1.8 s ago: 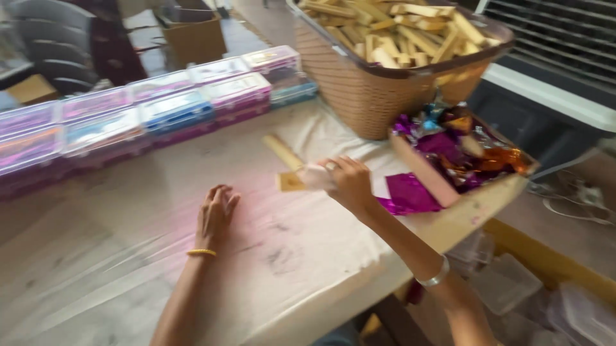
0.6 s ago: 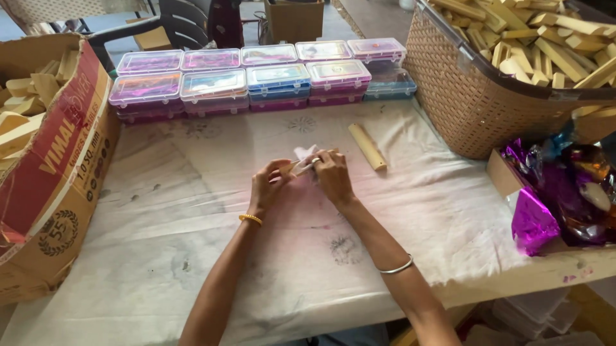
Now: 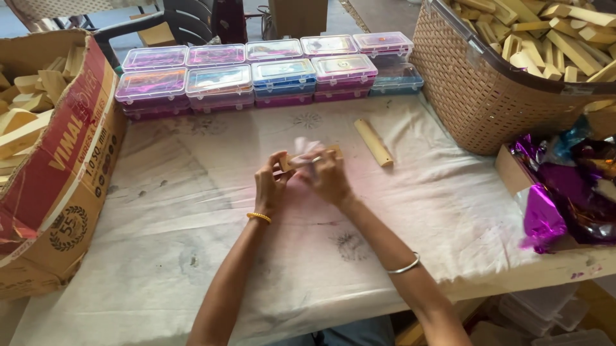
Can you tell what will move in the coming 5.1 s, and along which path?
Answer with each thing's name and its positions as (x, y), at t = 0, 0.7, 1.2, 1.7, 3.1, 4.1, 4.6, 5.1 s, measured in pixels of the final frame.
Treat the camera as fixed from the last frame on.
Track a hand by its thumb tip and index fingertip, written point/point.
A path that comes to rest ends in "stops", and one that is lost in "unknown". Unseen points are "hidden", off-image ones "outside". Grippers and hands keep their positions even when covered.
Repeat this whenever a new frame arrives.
small white cloth: (307, 156) (303, 151) (313, 145) (326, 145) (318, 151) (309, 156) (319, 148) (326, 146)
right hand: (297, 173)/(304, 158) (299, 170)/(300, 159) (303, 163)/(309, 157) (310, 164)/(317, 157) (307, 169)/(318, 158) (311, 162)/(318, 156) (312, 161)/(321, 156) (313, 160)/(324, 155)

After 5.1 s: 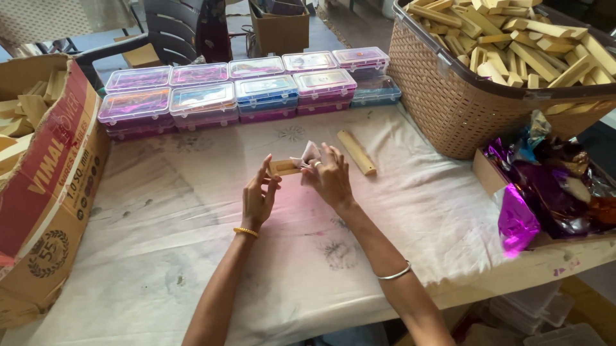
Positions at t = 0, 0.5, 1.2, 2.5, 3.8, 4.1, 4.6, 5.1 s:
grooved wooden block: (295, 166) (294, 167) (292, 167) (289, 171) (295, 174) (294, 174) (296, 176) (268, 180)
small white cloth: (309, 157) (294, 159) (308, 159) (300, 172) (308, 167) (284, 178) (276, 178) (286, 181)
left hand: (278, 176)/(269, 154) (277, 176)/(272, 156) (270, 177)/(266, 158) (264, 172)/(262, 163) (271, 172)/(269, 171) (277, 176)/(275, 171) (261, 171)/(269, 174) (239, 169)/(253, 176)
right hand: (297, 172)/(308, 165) (288, 179)/(295, 168) (306, 168)/(315, 166) (303, 172)/(305, 161) (308, 171)/(315, 162) (289, 183)/(290, 170) (284, 188)/(283, 167) (288, 190)/(291, 170)

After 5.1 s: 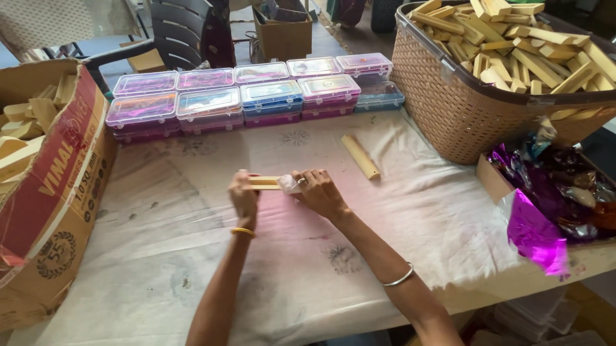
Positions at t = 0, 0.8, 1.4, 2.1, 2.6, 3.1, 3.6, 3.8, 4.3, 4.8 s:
grooved wooden block: (272, 183) (296, 182) (302, 183) (290, 184) (291, 185) (289, 188) (291, 188) (287, 187) (306, 190) (309, 176)
small white cloth: (290, 184) (304, 180) (311, 178) (310, 186) (309, 186) (311, 187) (313, 186) (315, 187) (326, 177) (336, 169)
left hand: (244, 171)/(258, 178) (278, 173)/(288, 176) (296, 179)/(292, 176) (282, 186)/(273, 183) (278, 187)/(272, 178) (276, 187)/(272, 182) (287, 194)/(278, 194) (277, 188)/(264, 187) (296, 201)/(297, 208) (288, 182)/(281, 183)
right hand: (291, 193)/(295, 173) (315, 177)/(314, 172) (320, 178)/(318, 170) (310, 182)/(310, 177) (311, 183)/(311, 177) (310, 192)/(311, 180) (315, 184)/(314, 176) (304, 195)/(311, 182) (327, 166)/(332, 170) (352, 150)/(331, 162)

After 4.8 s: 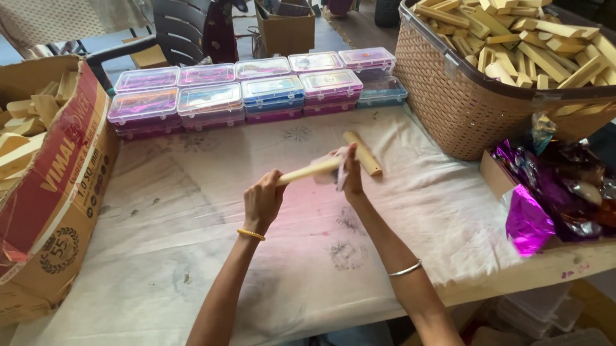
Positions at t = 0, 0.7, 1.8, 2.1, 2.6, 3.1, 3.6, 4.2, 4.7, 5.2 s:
grooved wooden block: (308, 172) (324, 188) (322, 169) (335, 191) (325, 180) (309, 179) (302, 182) (285, 188) (321, 184) (302, 188)
small white cloth: (336, 165) (346, 164) (308, 179) (352, 164) (324, 166) (336, 161) (325, 173) (302, 190) stops
left hand: (287, 178)/(280, 179) (319, 193)/(312, 215) (308, 193)/(293, 198) (319, 200)/(312, 199) (314, 199)/(302, 194) (299, 191)/(288, 186) (291, 185)/(282, 189) (280, 188)/(265, 182) (304, 191)/(296, 200) (287, 194)/(283, 198)
right hand: (351, 146)/(331, 158) (338, 146)/(337, 147) (311, 160)/(310, 161) (350, 149)/(347, 153) (322, 157)/(322, 159) (338, 145)/(333, 155) (323, 154)/(326, 171) (293, 199)/(295, 183) (302, 182)/(302, 180) (303, 181)/(301, 177)

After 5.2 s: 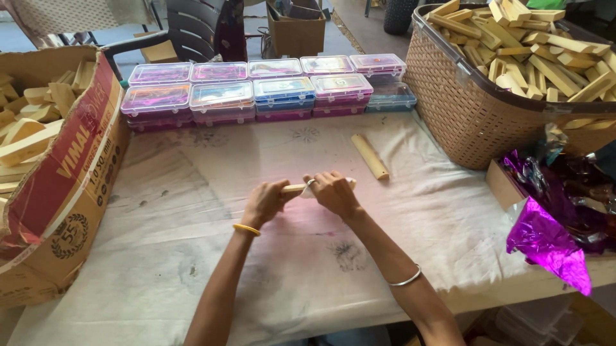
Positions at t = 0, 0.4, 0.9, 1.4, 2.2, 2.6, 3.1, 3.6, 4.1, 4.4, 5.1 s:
grooved wooden block: (310, 187) (297, 184) (309, 195) (302, 185) (307, 190) (303, 190) (328, 189) (294, 182) (288, 181) (286, 175) (277, 160)
small white cloth: (309, 189) (315, 186) (299, 191) (329, 178) (319, 180) (317, 178) (299, 197) (320, 183) (308, 187) (317, 182) (298, 163)
left hand: (294, 193)/(290, 197) (289, 186)/(277, 182) (289, 185)/(283, 179) (293, 188)/(277, 192) (300, 194)/(285, 212) (296, 192)/(280, 211) (302, 197)/(295, 200) (282, 186)/(269, 182) (282, 181)/(271, 173) (271, 174)/(261, 165) (274, 172)/(274, 168)
right hand: (310, 181)/(309, 177) (313, 187)/(310, 178) (296, 199)/(300, 183) (325, 172)/(326, 172) (316, 176)/(314, 173) (317, 176)/(315, 176) (301, 187)/(305, 185) (314, 189)/(317, 179) (294, 200)/(304, 178) (307, 175)/(317, 164) (298, 182)/(299, 161)

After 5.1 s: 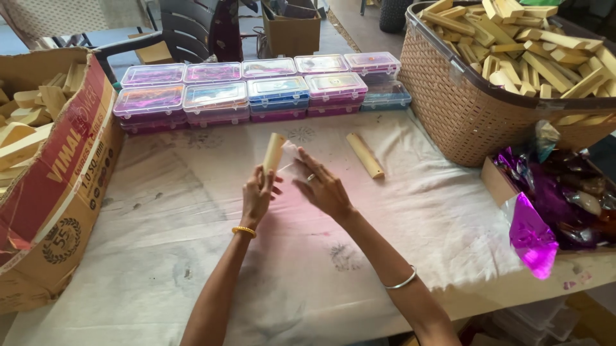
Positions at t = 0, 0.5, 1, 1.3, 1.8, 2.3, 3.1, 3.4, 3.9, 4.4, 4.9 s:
grooved wooden block: (272, 159) (299, 188) (300, 189) (306, 190) (291, 182) (289, 183) (296, 184) (292, 186) (298, 181) stops
small white cloth: (293, 161) (311, 171) (309, 177) (317, 175) (320, 168) (299, 178) (298, 176) (292, 183) (286, 184) (314, 168) (313, 174)
left hand: (269, 171)/(269, 167) (304, 195)/(295, 182) (300, 193)/(295, 182) (296, 195)/(298, 184) (291, 193)/(277, 183) (283, 194)/(274, 182) (287, 196)/(279, 179) (280, 197)/(279, 181) (284, 196)/(279, 181) stops
right hand: (293, 181)/(294, 159) (315, 164)/(316, 152) (308, 170)/(310, 162) (317, 158)/(322, 162) (309, 171)/(323, 166) (287, 193)/(295, 177) (281, 193)/(289, 179) (288, 196)/(291, 183) (276, 202)/(285, 184) (296, 181)/(312, 173) (305, 168)/(316, 169)

